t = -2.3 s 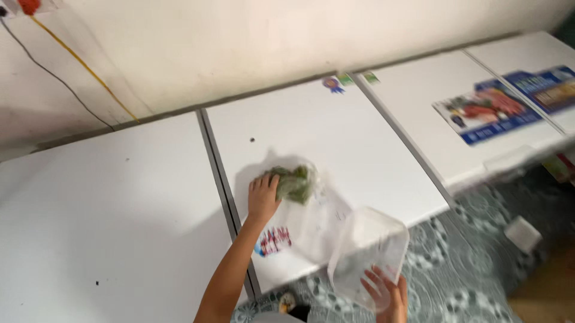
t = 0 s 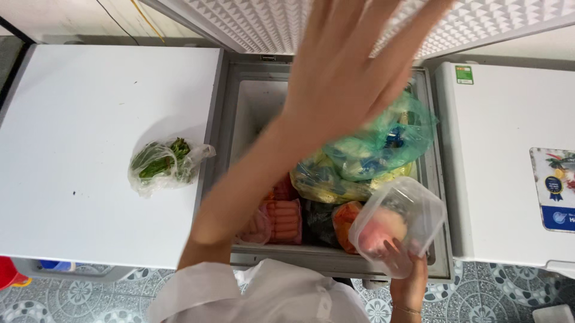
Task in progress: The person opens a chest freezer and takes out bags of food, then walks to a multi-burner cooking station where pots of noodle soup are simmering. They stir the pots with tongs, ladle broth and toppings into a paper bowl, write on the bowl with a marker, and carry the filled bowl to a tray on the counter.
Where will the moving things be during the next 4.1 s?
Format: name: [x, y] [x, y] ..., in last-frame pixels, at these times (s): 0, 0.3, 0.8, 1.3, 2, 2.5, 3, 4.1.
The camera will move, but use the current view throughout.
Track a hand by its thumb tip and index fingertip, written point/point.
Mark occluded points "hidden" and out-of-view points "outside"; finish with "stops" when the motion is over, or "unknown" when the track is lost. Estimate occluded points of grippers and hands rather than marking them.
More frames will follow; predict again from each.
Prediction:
clear plastic container: [397, 224] [426, 209] [486, 165] stops
white chest freezer lid: [395, 22] [356, 28] stops
green plastic bag of food packets: [382, 139] [382, 139] [382, 139] [382, 139] [373, 127] [371, 128] [368, 139] [351, 152]
left hand: [365, 80]/[391, 53] [303, 162]/[306, 155] [305, 201]/[305, 194] [307, 206]/[307, 199] [301, 235]/[302, 229] [306, 228]/[306, 220] [333, 200]/[325, 174] [331, 170]/[321, 187]
right hand: [413, 253]/[414, 237] [444, 236]/[436, 226] [494, 187]/[488, 188] [387, 163]/[394, 152] [380, 125]/[380, 129] [406, 123]/[407, 128] [356, 169]/[357, 174] [391, 166]/[387, 163]

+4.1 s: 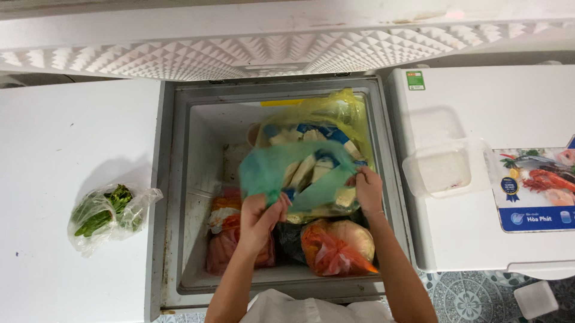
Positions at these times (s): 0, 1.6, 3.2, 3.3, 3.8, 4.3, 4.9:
green plastic bag of food packets: [301, 177] [223, 235] hidden hidden [255, 237] [232, 245] [233, 244]
yellow plastic bag of food packets: [314, 139] [310, 164] [306, 161] [310, 162] [307, 167] [307, 187] [303, 195]
left hand: [280, 204]/[273, 222] [169, 272]/[195, 268] unknown
right hand: [354, 171]/[350, 168] [309, 194]/[319, 187] [309, 139]/[314, 131] [306, 151]/[309, 146] [297, 176]/[303, 183] [257, 272]/[262, 268] [248, 282]/[253, 268]

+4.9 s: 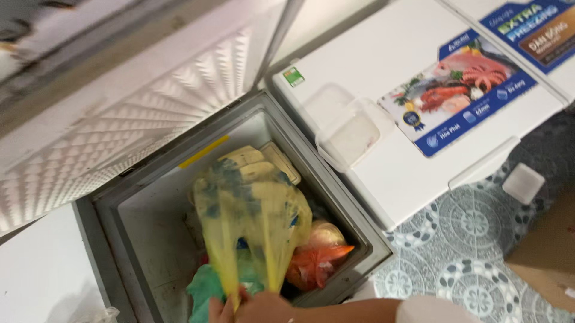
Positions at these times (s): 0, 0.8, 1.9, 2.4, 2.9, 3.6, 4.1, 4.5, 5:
clear plastic container: [353, 135] [353, 135] [353, 135] [349, 135] [400, 190] [423, 222] outside outside outside
white chest freezer lid: [135, 94] [135, 94] [135, 94] [135, 94] [177, 154] [220, 214] [180, 251] hidden hidden
green plastic bag of food packets: [216, 292] [231, 272] [260, 156] [233, 180] [233, 180] hidden hidden hidden hidden
yellow plastic bag of food packets: [252, 211] [253, 187] [249, 215] [249, 215] [249, 215] hidden hidden hidden hidden
left hand: [229, 272]/[240, 289] [219, 267]/[228, 294] [259, 168]/[254, 175] [109, 189]/[79, 161] unknown
right hand: [238, 318]/[238, 303] [280, 177]/[278, 158] [360, 178]/[361, 171] [360, 158]/[359, 156] [403, 224]/[405, 205] [438, 253]/[435, 223] outside outside outside

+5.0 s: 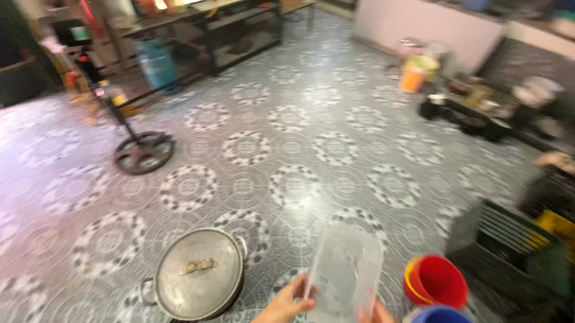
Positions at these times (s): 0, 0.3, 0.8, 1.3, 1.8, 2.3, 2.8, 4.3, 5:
clear plastic container: [345, 274] [301, 203] [348, 122] [363, 77] [422, 76] [466, 63] [485, 85] hidden hidden
left hand: [311, 301]/[312, 278] [284, 223]/[286, 216] [332, 131]/[327, 131] [348, 94]/[344, 100] [405, 78]/[401, 88] [435, 74]/[436, 78] [471, 66]/[471, 69] [465, 69]/[461, 69] [363, 48]/[359, 47]
right hand: [354, 305]/[362, 281] [325, 224]/[327, 205] [354, 151]/[359, 140] [369, 93]/[370, 87] [414, 91]/[418, 91] [463, 72]/[466, 74] [482, 91]/[482, 94] [466, 76]/[464, 78] [370, 33]/[366, 34]

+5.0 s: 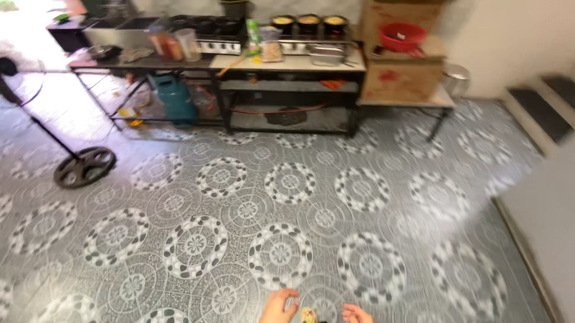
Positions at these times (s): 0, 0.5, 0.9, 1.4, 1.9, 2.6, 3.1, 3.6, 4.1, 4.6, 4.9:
metal tongs: hidden hidden hidden [404, 36] [404, 36] [404, 36] [404, 36] [408, 43] [407, 46] [346, 28] [346, 26]
metal pot gripper pliers: hidden hidden [353, 61] [353, 61] [353, 61] [353, 61] [347, 50] stops
left hand: [298, 301]/[298, 291] [267, 199]/[265, 196] [266, 131]/[266, 128] [292, 81]/[292, 80] [311, 41]/[311, 46] [312, 59]/[307, 63] [310, 59]/[308, 64] [321, 51]/[320, 49] [321, 42]/[321, 40] [318, 43]/[319, 39] [314, 45]/[315, 42]
right hand: [336, 292]/[332, 283] [301, 168]/[298, 168] [301, 117]/[299, 119] [319, 77]/[317, 78] [332, 66]/[332, 66] [345, 64]/[349, 64] [349, 55]/[351, 57] [409, 51]/[416, 54] [397, 56]/[400, 60] [358, 40]/[360, 35] [357, 36]/[358, 31]

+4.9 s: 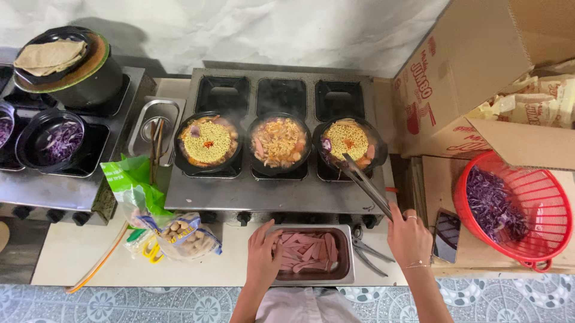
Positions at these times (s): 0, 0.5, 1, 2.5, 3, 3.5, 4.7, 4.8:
metal tongs: [363, 186] [406, 209] [353, 171] [364, 183] [372, 175] [371, 169] [385, 164] [389, 170]
round instant noodle block: [347, 141] [347, 141] [347, 141] [347, 141] [348, 141] [350, 141] [364, 137] [366, 140]
left hand: [279, 244]/[280, 233] [290, 241]/[293, 230] [292, 248]/[292, 236] [292, 251]/[293, 240] [288, 252]/[289, 239] [289, 252]/[290, 240] [293, 249]/[293, 238] [294, 249]/[294, 237]
right hand: [389, 221]/[393, 204] [418, 244]/[426, 230] [371, 195]/[374, 187] [389, 216]/[388, 198] [395, 208]/[396, 192] [389, 203]/[391, 184] [400, 175]/[399, 177] [403, 178]/[401, 184]

